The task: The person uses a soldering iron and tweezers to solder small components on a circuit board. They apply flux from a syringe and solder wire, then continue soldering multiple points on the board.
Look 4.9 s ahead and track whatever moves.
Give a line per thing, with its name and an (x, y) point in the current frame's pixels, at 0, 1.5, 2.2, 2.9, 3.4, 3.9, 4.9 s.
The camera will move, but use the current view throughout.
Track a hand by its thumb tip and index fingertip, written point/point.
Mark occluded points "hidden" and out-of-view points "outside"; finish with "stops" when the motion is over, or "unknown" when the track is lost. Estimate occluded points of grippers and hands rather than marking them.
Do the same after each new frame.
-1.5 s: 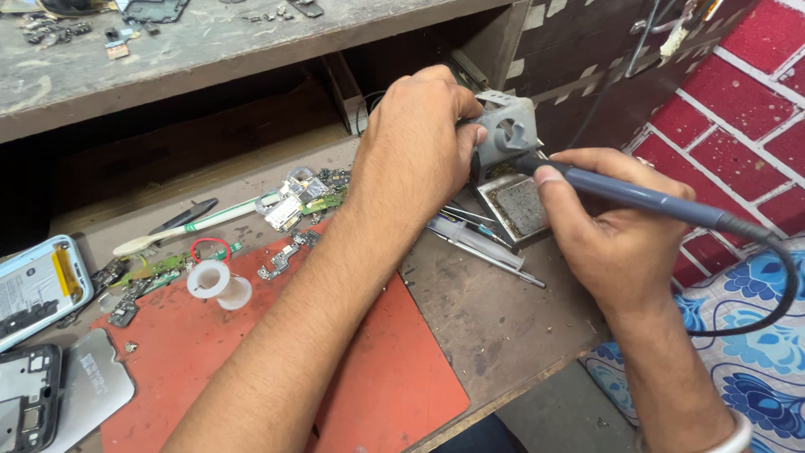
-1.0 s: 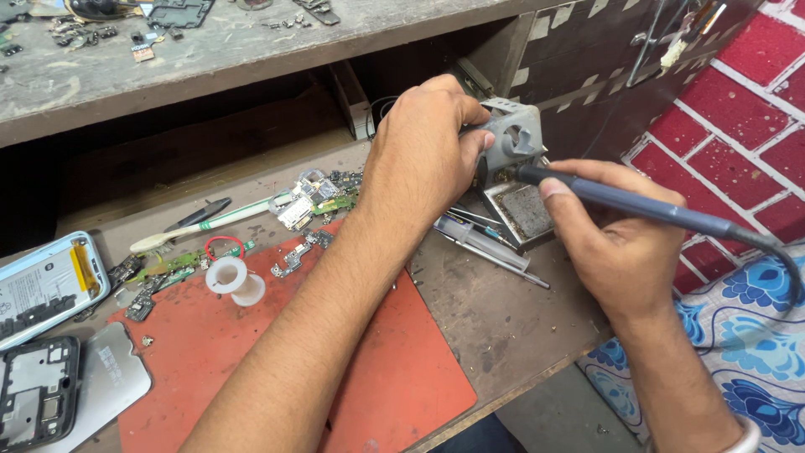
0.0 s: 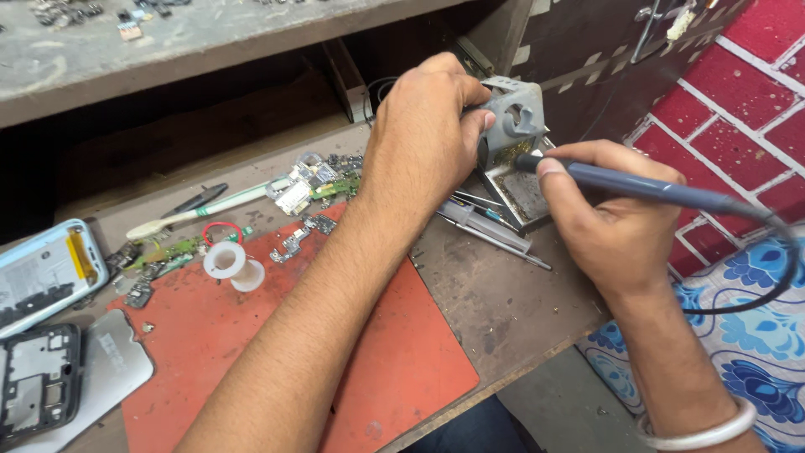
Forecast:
blue-grey soldering iron: (619, 182) (641, 175) (629, 178) (629, 178) (631, 173) (623, 183) (620, 181)
right hand: (551, 160)/(552, 151) (565, 156)/(560, 148) (564, 160)/(565, 147) (566, 146)/(564, 140) (564, 160)/(560, 152) (556, 156)/(557, 153) (555, 154)/(547, 153)

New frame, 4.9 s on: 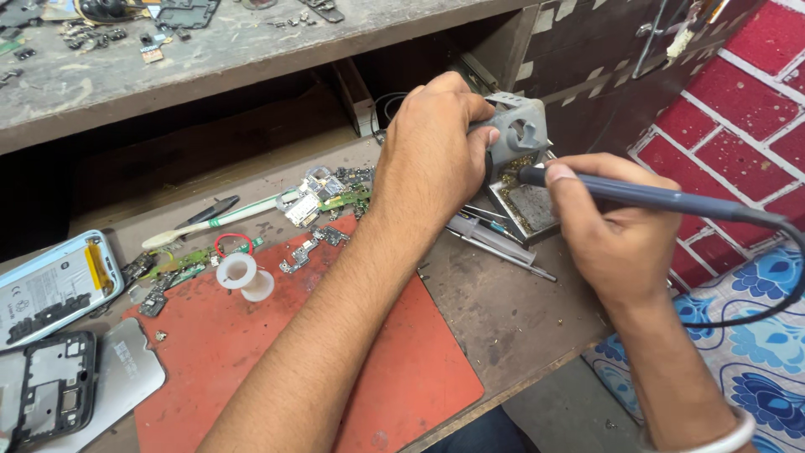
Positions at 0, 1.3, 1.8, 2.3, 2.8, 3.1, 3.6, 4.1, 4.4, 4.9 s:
blue-grey soldering iron: (623, 193) (608, 211) (546, 224) (547, 228) (545, 239) (542, 237) (537, 238) (540, 239) stops
white plastic solder wire spool: (245, 277) (245, 277) (209, 270) (173, 282) stops
small silvery notched circuit board: (299, 255) (299, 255) (299, 255) hidden hidden hidden (334, 262) (338, 257) hidden hidden
left hand: (495, 132)/(490, 115) (251, 235)/(255, 178) (227, 274)/(229, 235) (298, 243)/(311, 235) (308, 243)/(311, 230) (331, 242)/(328, 250) (325, 263)/(327, 248) (328, 262)/(327, 253) (360, 284)/(364, 290) (329, 213)/(333, 230)
right hand: (558, 167)/(550, 165) (612, 173)/(571, 195) (502, 221)/(487, 202) (495, 226)/(487, 205) (492, 235)/(484, 210) stops

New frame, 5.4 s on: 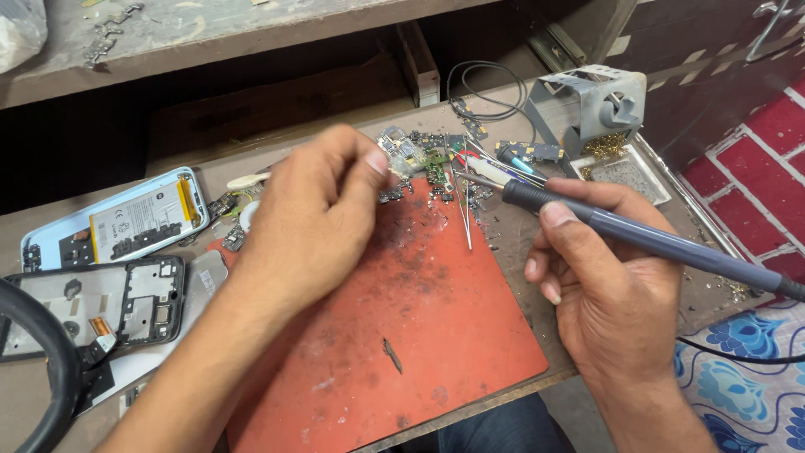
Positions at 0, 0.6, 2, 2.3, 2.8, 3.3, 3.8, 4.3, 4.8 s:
blue-grey soldering iron: (623, 228) (624, 229) (647, 228) (660, 222) (611, 162) (548, 202) (568, 201) (603, 203) (590, 222)
metal tweezers: (463, 210) (463, 210) (466, 211) (425, 189) (315, 130) (257, 139) (322, 172) (327, 164) (357, 180)
small dark circuit board: (394, 194) (420, 212) hidden hidden (414, 230) stops
left hand: (377, 161)/(378, 181) (391, 204)/(391, 207) (433, 225)/(477, 202) (471, 221)/(486, 217) (315, 128)/(321, 111) (278, 155)/(264, 95) (339, 182)/(329, 150) (344, 177)/(311, 132) (374, 199)/(367, 174)
right hand: (561, 215)/(556, 189) (561, 215)/(556, 189) (596, 202)/(591, 179) (622, 192)/(610, 172) (548, 139)/(537, 118) (479, 193)/(458, 166) (484, 191)/(480, 173) (522, 190)/(499, 164) (481, 224)/(477, 206)

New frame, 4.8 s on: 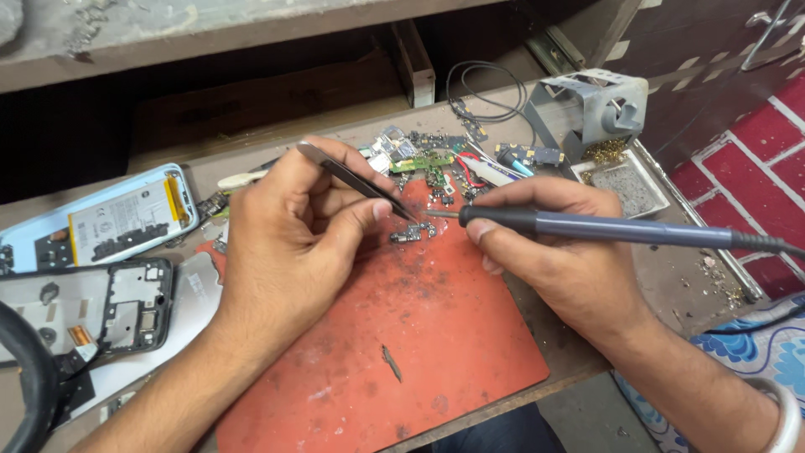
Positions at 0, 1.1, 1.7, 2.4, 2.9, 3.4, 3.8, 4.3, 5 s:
blue-grey soldering iron: (589, 226) (588, 217) (582, 212) stops
left hand: (372, 201)/(366, 175) (378, 211)/(377, 194) stops

